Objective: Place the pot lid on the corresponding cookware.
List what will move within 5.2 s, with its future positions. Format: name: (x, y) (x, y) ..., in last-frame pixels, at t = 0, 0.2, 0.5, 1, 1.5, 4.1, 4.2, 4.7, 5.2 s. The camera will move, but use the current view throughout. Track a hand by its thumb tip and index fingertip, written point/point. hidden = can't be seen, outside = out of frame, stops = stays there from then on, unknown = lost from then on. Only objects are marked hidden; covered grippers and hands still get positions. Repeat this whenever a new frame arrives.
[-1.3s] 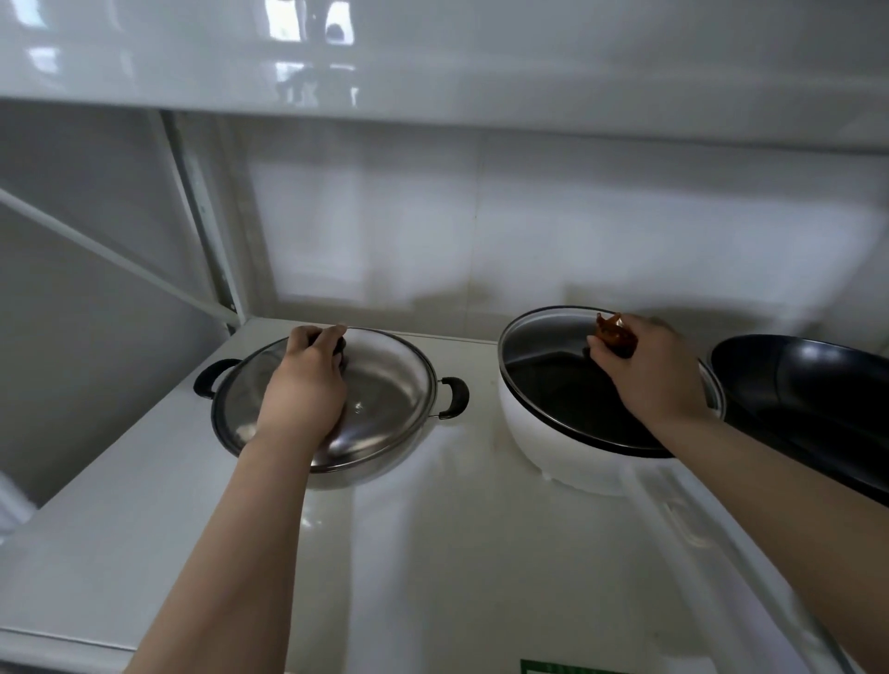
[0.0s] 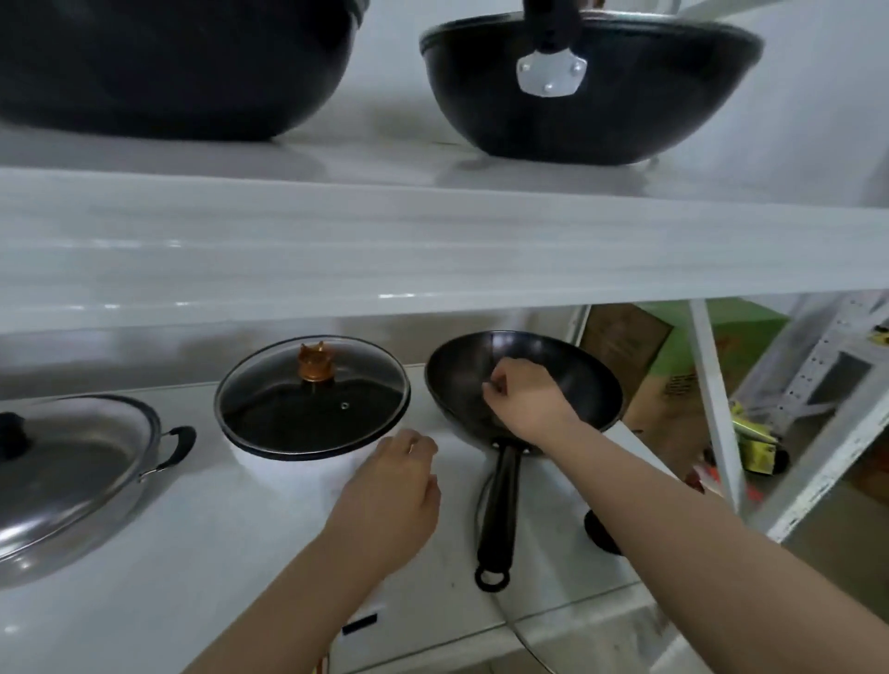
large glass lid with black handle: (600, 545) (600, 545) (616, 563) (619, 566) (710, 621) (525, 394) stops
small black wok with long handle: (522, 389) (515, 391) (510, 389) (512, 393) (512, 396) (521, 410) stops
left hand: (436, 467)/(439, 440) (523, 474)/(503, 473) (519, 507)/(499, 451) (480, 509)/(496, 439) (468, 507)/(492, 441) (457, 520)/(476, 450) (457, 518)/(476, 448) (455, 514)/(476, 445) (492, 492)/(480, 441)
right hand: (485, 383)/(496, 393) (541, 406)/(554, 419) (588, 468)/(607, 482) (598, 500)/(617, 519) (685, 534)/(731, 577) (519, 349)/(521, 349) (522, 351)/(517, 346) (530, 357)/(522, 353) (492, 350)/(515, 341)

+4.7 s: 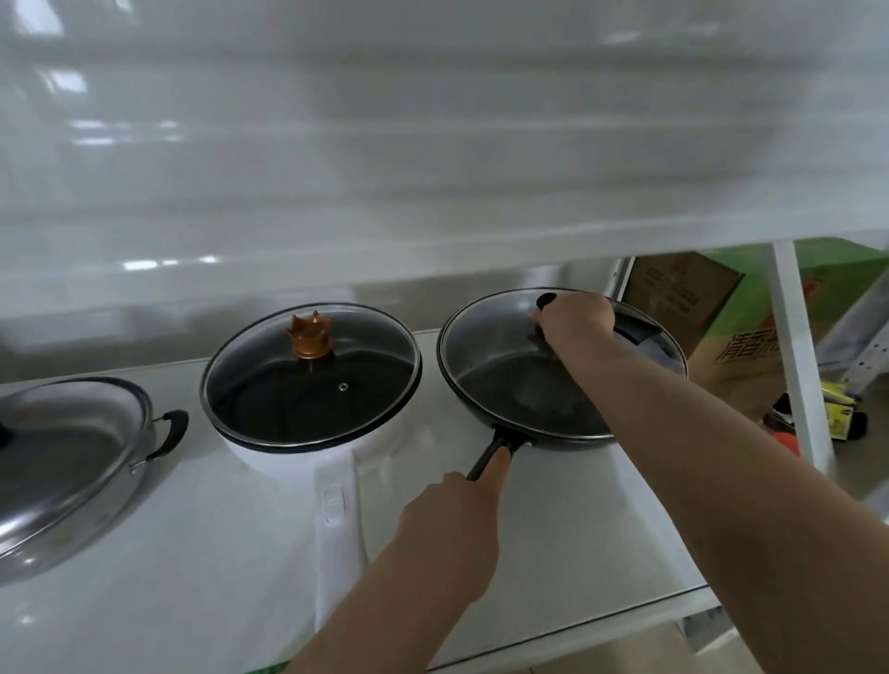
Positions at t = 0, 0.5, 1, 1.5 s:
large glass lid with black handle: (561, 363) (565, 361) (589, 384) (589, 384)
small black wok with long handle: (556, 385) (559, 389) (596, 423) (596, 423)
left hand: (476, 515)/(500, 433) (519, 493)/(505, 430) (410, 444)/(387, 417) (271, 460)/(266, 445)
right hand: (566, 322)/(555, 317) (519, 317)/(547, 304) (464, 385)/(486, 397) (345, 434)/(372, 447)

